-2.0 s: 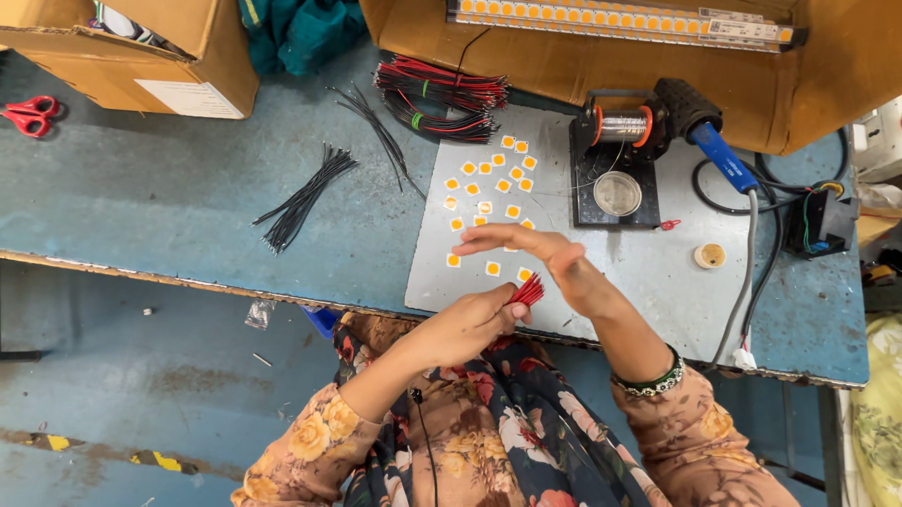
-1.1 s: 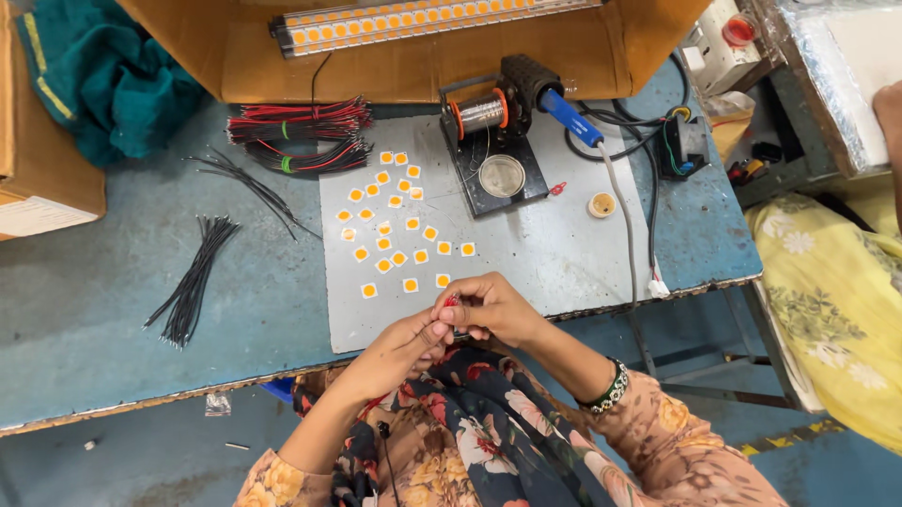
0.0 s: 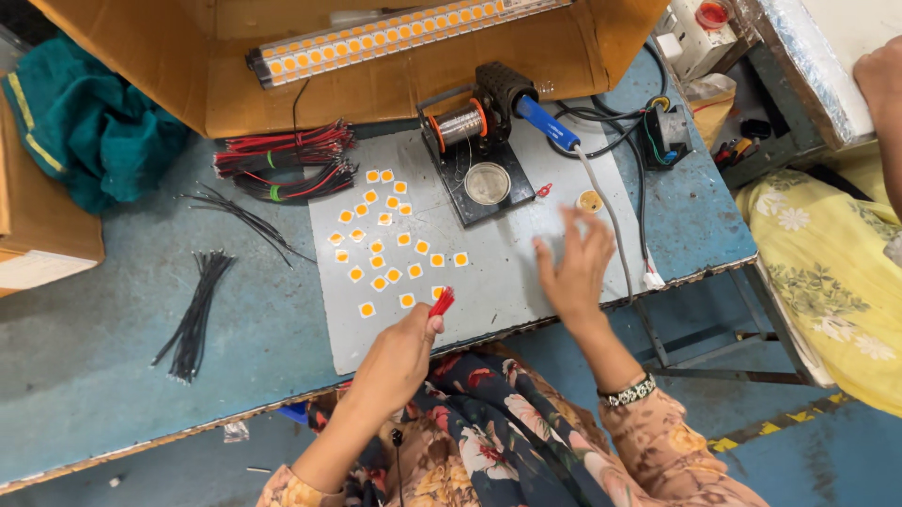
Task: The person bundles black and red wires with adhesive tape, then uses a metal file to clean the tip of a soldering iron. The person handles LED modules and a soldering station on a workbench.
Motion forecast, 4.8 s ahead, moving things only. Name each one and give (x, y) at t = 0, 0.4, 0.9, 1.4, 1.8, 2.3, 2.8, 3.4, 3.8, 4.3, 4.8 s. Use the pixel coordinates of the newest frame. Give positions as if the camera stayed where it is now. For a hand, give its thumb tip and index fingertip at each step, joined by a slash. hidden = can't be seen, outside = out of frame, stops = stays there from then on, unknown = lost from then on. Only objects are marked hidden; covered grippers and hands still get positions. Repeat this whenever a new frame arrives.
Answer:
bundle of red wires: (438, 307) (435, 315) (445, 314) (443, 321) (422, 355) (419, 361) (414, 375) (413, 375) (417, 368) (432, 326) (422, 323)
small round flux pot: (589, 203) (595, 198) (478, 279) (454, 299) (445, 300) (441, 300) (438, 304) (442, 306) (442, 305) (444, 293) (471, 282)
left hand: (436, 319)/(431, 325) (431, 325)/(427, 334) (440, 325)/(441, 342) (441, 331)/(447, 354) (440, 330)/(448, 351) (442, 333)/(453, 355) (440, 329)/(457, 347) (434, 327)/(452, 345) (437, 327)/(455, 339) (432, 330)/(450, 344) (420, 329)/(414, 335)
right hand: (539, 244)/(564, 210) (575, 210)/(607, 192) (477, 288)/(484, 261) (458, 306)/(453, 285) (454, 307)/(445, 288) (453, 307)/(436, 292) (448, 309)/(434, 299) (451, 310)/(439, 294) (449, 310)/(440, 291) (451, 302)/(444, 276) (470, 299)/(472, 263)

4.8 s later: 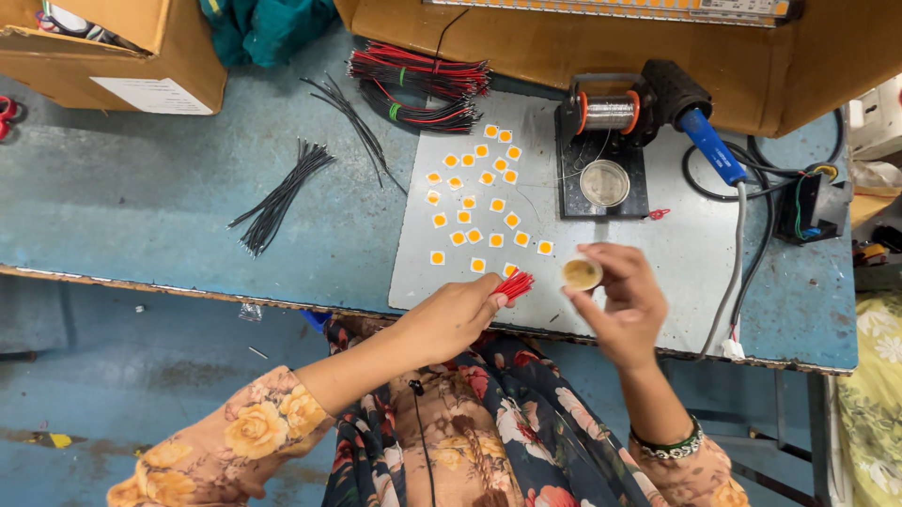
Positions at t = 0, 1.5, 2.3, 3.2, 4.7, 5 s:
bundle of red wires: (507, 292) (502, 294) (516, 295) (523, 301) (569, 272) (571, 259)
small round flux pot: (581, 273) (602, 264) stops
left hand: (506, 297)/(493, 300) (507, 291)/(514, 298) (519, 293)/(529, 298) (520, 298)/(514, 305) (569, 271)/(555, 282) (577, 263)/(559, 270)
right hand: (567, 288)/(588, 255) (587, 288)/(627, 245) (537, 294)/(521, 296) (544, 291)/(527, 295) (563, 310)/(559, 290) (553, 332)/(542, 318)

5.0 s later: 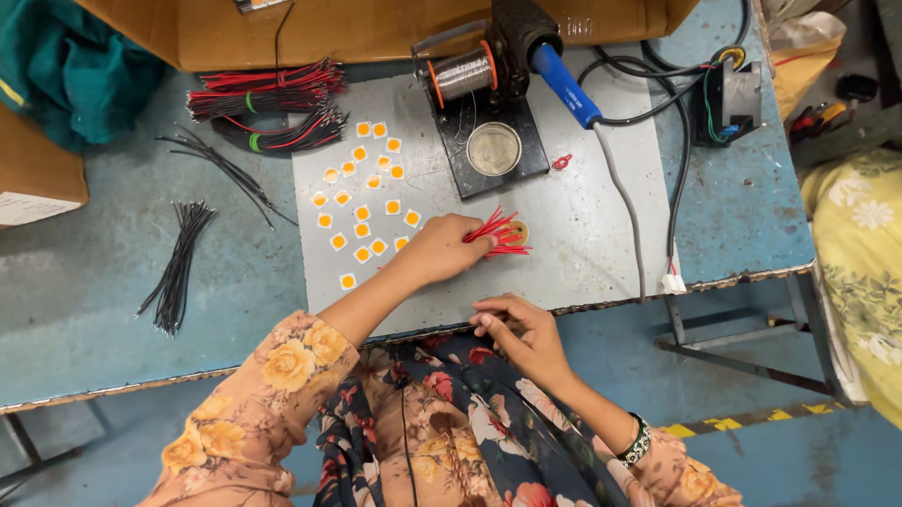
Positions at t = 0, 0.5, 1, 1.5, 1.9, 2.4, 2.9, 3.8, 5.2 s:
bundle of red wires: (489, 238) (489, 245) (499, 241) (487, 240) (470, 251) (480, 258) (463, 264) (463, 278) (432, 268)
left hand: (493, 241)/(482, 251) (490, 247)/(477, 259) (493, 242)/(475, 254) (483, 242)/(471, 248) (473, 254)/(461, 260) (474, 264)/(462, 272) (457, 269)/(451, 258) (427, 275)/(446, 268) (412, 268)/(432, 271)
right hand: (488, 319)/(476, 307) (488, 319)/(476, 309) (490, 318)/(479, 311) (517, 281)/(539, 236) (517, 268)/(536, 228) (491, 268)/(480, 273) (483, 252)/(472, 264) (488, 274)/(479, 289) (455, 242)/(444, 259)

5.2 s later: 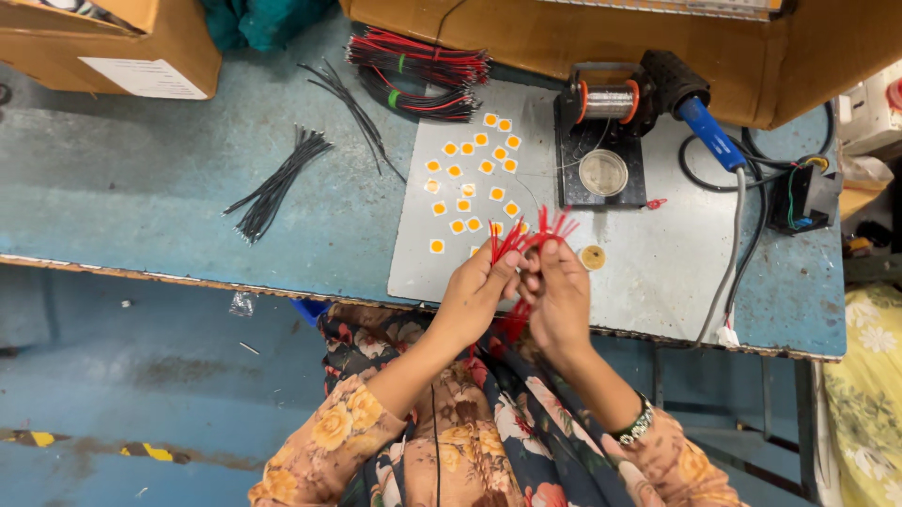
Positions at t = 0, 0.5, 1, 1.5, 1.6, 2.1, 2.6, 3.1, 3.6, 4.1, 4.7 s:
bundle of red wires: (524, 261) (460, 209) (385, 170) (351, 191) (360, 206) (408, 206) (390, 192) (398, 185) (343, 223) (283, 214) (295, 208)
left hand: (513, 253)/(521, 264) (471, 207)/(459, 203) (406, 159)/(408, 168) (360, 141)/(388, 156) (376, 151)/(399, 160) (397, 171)/(421, 146) (330, 194)/(398, 151) (381, 187)/(425, 185) (374, 255)/(378, 265) (318, 232)/(312, 246) (327, 233)/(289, 230)
right hand: (553, 243)/(535, 257) (490, 209)/(471, 206) (446, 152)/(391, 150) (396, 242)/(395, 250) (408, 243)/(393, 252) (413, 178)/(416, 191) (400, 158)/(431, 196) (407, 152)/(439, 193) (363, 183)/(384, 216) (351, 241)/(345, 225) (411, 261)/(407, 247)

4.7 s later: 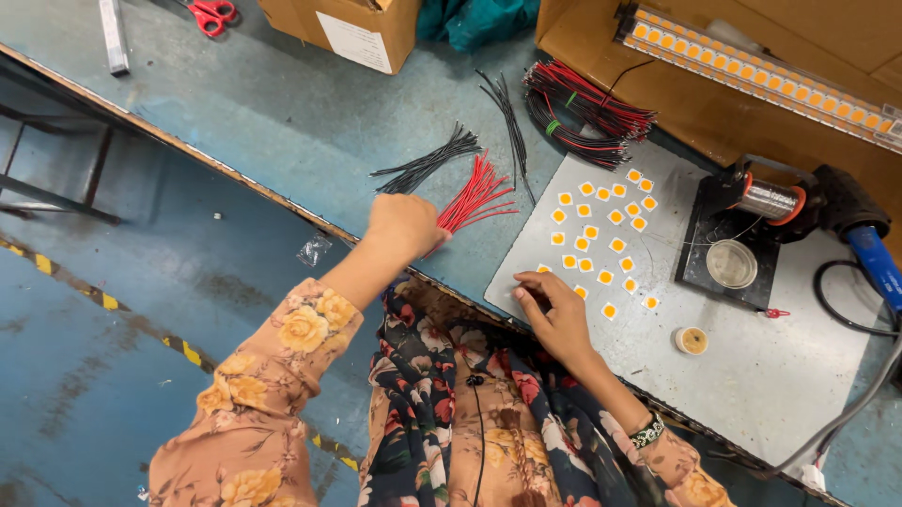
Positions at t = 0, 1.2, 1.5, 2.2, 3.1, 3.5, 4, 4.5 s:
thin bundle of black wires: (510, 124) (510, 124) (510, 124) (510, 124) (510, 124) (510, 124) (509, 155) (506, 143)
left hand: (449, 237)/(418, 222) (435, 183)/(429, 164) (440, 188)/(433, 169) (442, 192)/(437, 175) (478, 215)/(474, 186) (499, 135)/(512, 122) (506, 141)/(502, 140) (505, 138)/(503, 134)
right hand: (519, 292)/(520, 279) outside outside outside outside/(627, 501) (678, 478)/(616, 438) (692, 443)/(639, 412) (652, 396)/(624, 377)

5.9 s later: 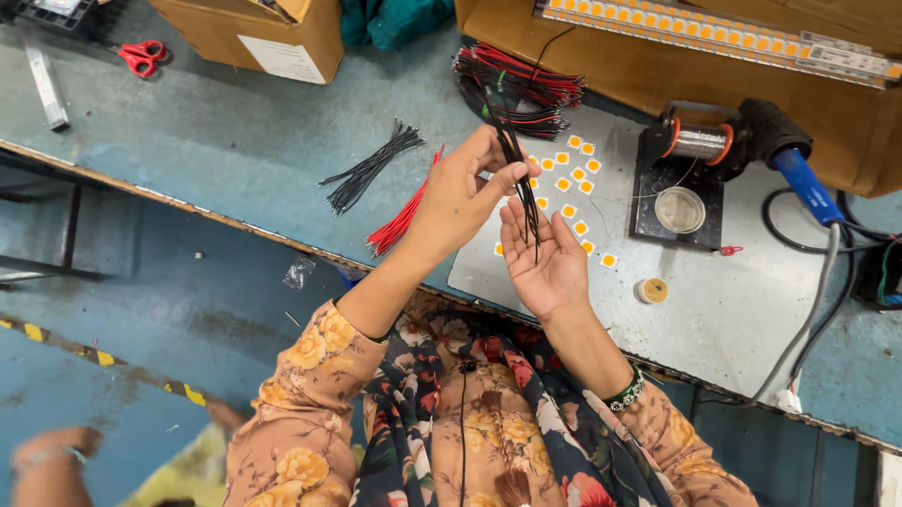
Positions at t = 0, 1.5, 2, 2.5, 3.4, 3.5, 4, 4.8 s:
thin bundle of black wires: (514, 166) (513, 197) (515, 197) (508, 203) (459, 194) (465, 196) (456, 270) (566, 275)
left hand: (522, 166)/(519, 156) (535, 223)/(527, 210) (531, 232)/(527, 225) (527, 230)/(510, 227) (505, 221)/(506, 215) (498, 226)/(495, 213) (523, 310)/(533, 290) (588, 300)/(589, 291)
right hand: (558, 213)/(526, 202) (566, 198)/(515, 188) (568, 201)/(507, 191) (564, 198)/(497, 194) (505, 245)/(492, 255) (517, 242)/(505, 258) (534, 309)/(533, 324) (653, 322)/(682, 302)

